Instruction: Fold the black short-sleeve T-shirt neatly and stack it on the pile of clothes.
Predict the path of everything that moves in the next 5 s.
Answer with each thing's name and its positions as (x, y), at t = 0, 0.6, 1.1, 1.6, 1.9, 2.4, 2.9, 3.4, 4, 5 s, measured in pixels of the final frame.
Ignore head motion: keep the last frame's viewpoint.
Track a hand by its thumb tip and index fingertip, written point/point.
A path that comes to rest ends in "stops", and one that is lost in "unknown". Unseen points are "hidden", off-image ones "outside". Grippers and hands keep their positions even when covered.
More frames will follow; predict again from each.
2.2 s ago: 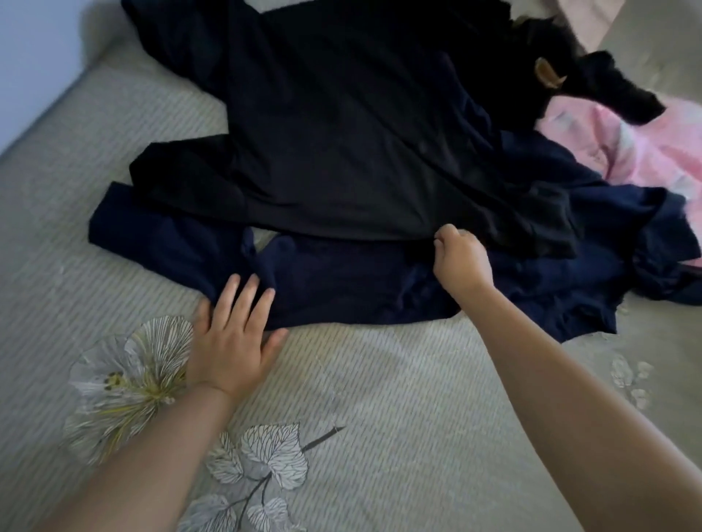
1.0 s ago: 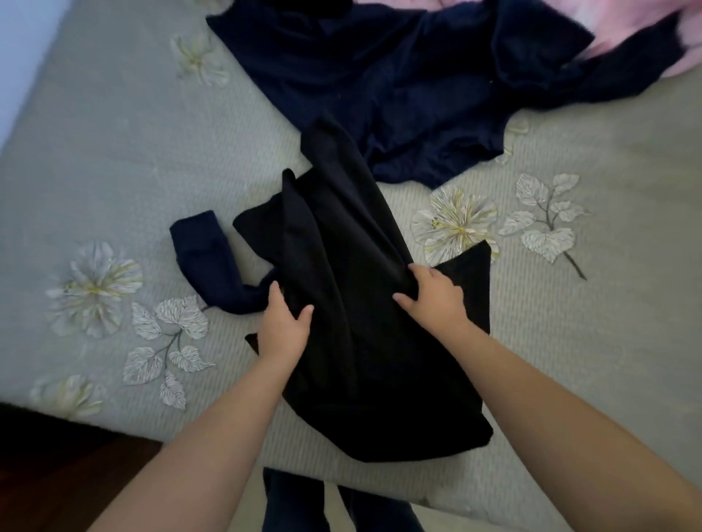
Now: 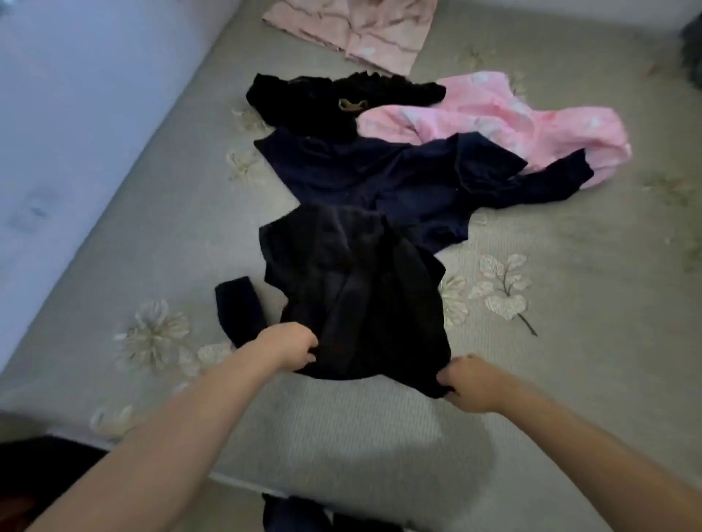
black short-sleeve T-shirt: (356, 298) (376, 379) (395, 384) (395, 381) (407, 379) (430, 344) (640, 144) hidden outside (457, 338)
left hand: (315, 353)/(305, 356) (356, 358)/(351, 333) (388, 318)/(390, 309) (390, 285)/(384, 289) (391, 285)/(385, 289) (391, 239)/(395, 241) outside unknown
right hand: (444, 389)/(448, 393) (420, 371)/(413, 341) (464, 369)/(482, 385) (543, 379)/(545, 378) (486, 334)/(500, 332) (526, 300)/(524, 303) outside unknown

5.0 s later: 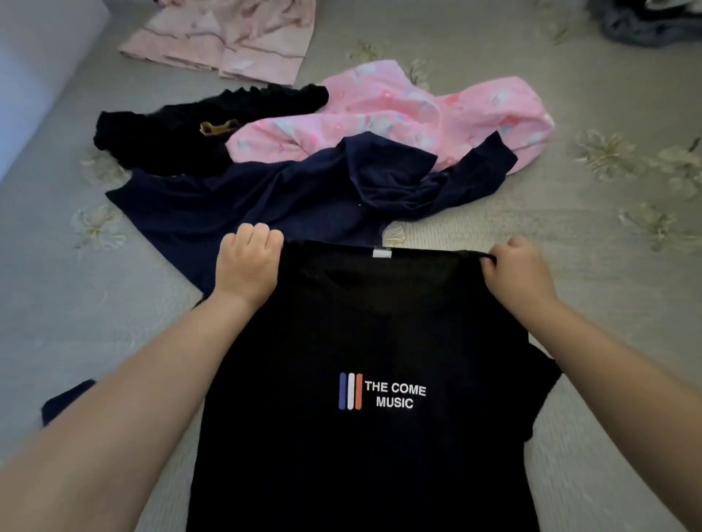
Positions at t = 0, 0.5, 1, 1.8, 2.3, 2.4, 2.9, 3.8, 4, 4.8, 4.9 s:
black short-sleeve T-shirt: (367, 417) (357, 406) (338, 404) (340, 398) (376, 427) (374, 423) (384, 422) (360, 451) (356, 475) (348, 491) (345, 487)
left hand: (257, 253)/(264, 255) (238, 289)/(233, 268) (246, 282)/(247, 290) (249, 298)/(246, 279) (301, 337)/(306, 316) (289, 313)/(291, 296) (295, 300)/(295, 283) outside outside outside outside
right hand: (490, 254)/(498, 264) (387, 321)/(395, 299) (337, 343)/(350, 324) (334, 341)/(348, 323) (529, 367)/(574, 376) (522, 375)/(553, 389) (592, 330)/(604, 333) outside outside outside outside

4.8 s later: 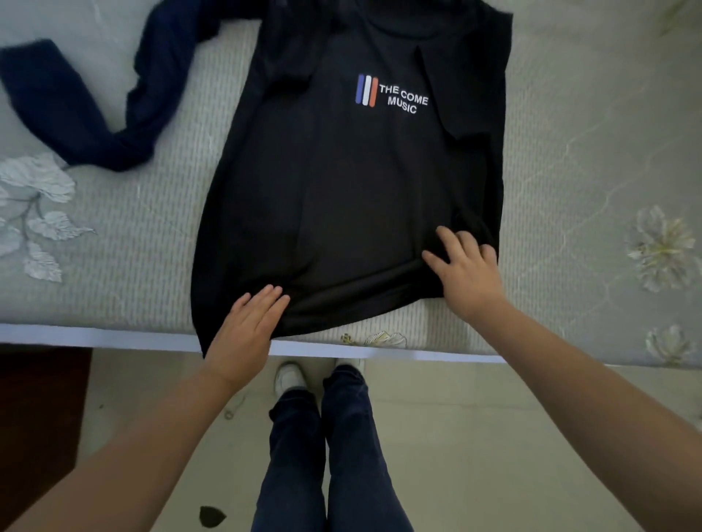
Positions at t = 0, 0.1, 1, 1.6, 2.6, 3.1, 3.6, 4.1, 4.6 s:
black short-sleeve T-shirt: (362, 176) (360, 171) (376, 289) (383, 186) (384, 189) (433, 217) (415, 185) (312, 176) (303, 173)
left hand: (259, 328)/(278, 292) (244, 318)/(269, 286) (152, 287)/(170, 275) (184, 23)/(171, 23) (363, 227)/(342, 212) (494, 168)/(541, 164) (477, 114)/(463, 119) (245, 73)/(265, 87) (211, 120)/(253, 125)
right hand: (447, 274)/(429, 240) (462, 289)/(450, 268) (534, 355)/(537, 347) (544, 110)/(534, 117) (509, 277)/(507, 281) (479, 272)/(509, 288) (459, 275)/(481, 277) (223, 257)/(208, 261) (160, 266)/(237, 239)

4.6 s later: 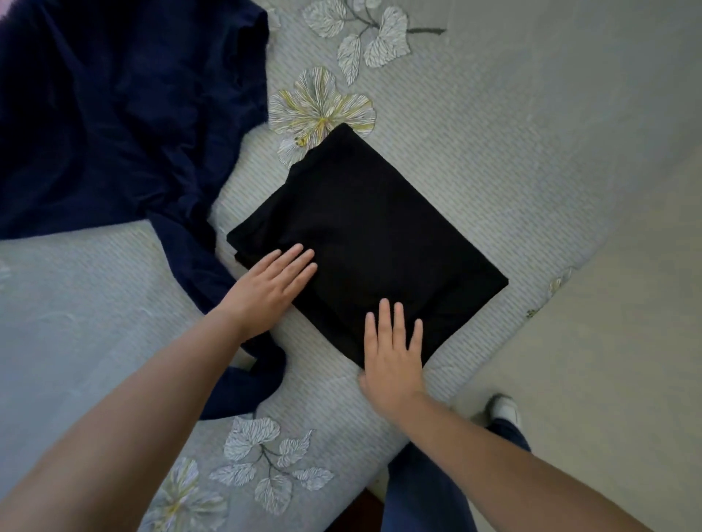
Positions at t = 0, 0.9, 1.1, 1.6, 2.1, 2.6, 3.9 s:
black short-sleeve T-shirt: (367, 247) outside outside hidden hidden hidden hidden
left hand: (283, 291)/(303, 258) (573, 72)/outside outside unknown
right hand: (369, 407)/(380, 335) outside outside unknown

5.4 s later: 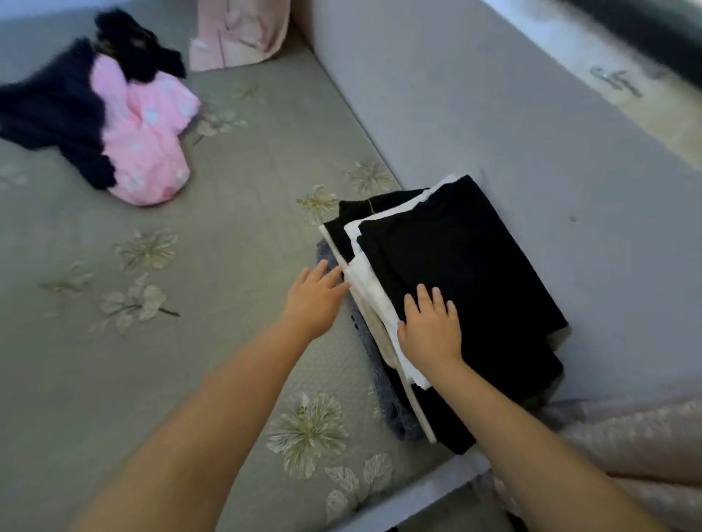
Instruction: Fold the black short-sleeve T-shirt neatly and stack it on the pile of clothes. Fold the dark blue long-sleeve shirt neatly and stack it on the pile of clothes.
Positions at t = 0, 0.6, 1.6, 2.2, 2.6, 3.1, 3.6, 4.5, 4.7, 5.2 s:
black short-sleeve T-shirt: (466, 274) hidden hidden hidden hidden hidden hidden (684, 338) stops
dark blue long-sleeve shirt: (49, 110) (49, 110) (49, 110) (49, 110) (49, 110) (49, 110) (49, 110) (49, 110) (49, 110) (43, 97)
left hand: (342, 292)/(352, 272) outside unknown
right hand: (400, 316)/(410, 283) outside unknown

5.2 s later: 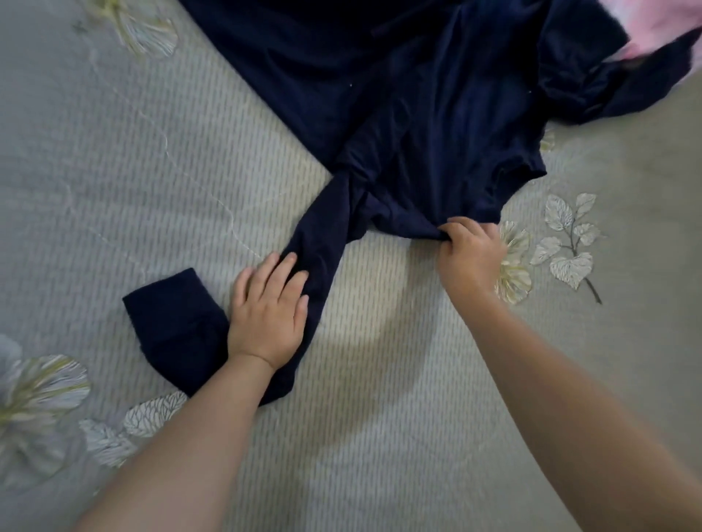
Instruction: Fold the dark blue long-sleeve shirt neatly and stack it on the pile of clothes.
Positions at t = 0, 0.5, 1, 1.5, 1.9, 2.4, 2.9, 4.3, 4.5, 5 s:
dark blue long-sleeve shirt: (400, 93) (474, 293) (604, 415) outside outside hidden hidden (468, 273) (439, 292) (411, 322)
left hand: (299, 293)/(295, 276) (480, 444)/(445, 442) (657, 418)/(679, 396) outside unknown
right hand: (453, 234)/(445, 221) (579, 492)/(568, 470) outside/(678, 517) outside unknown

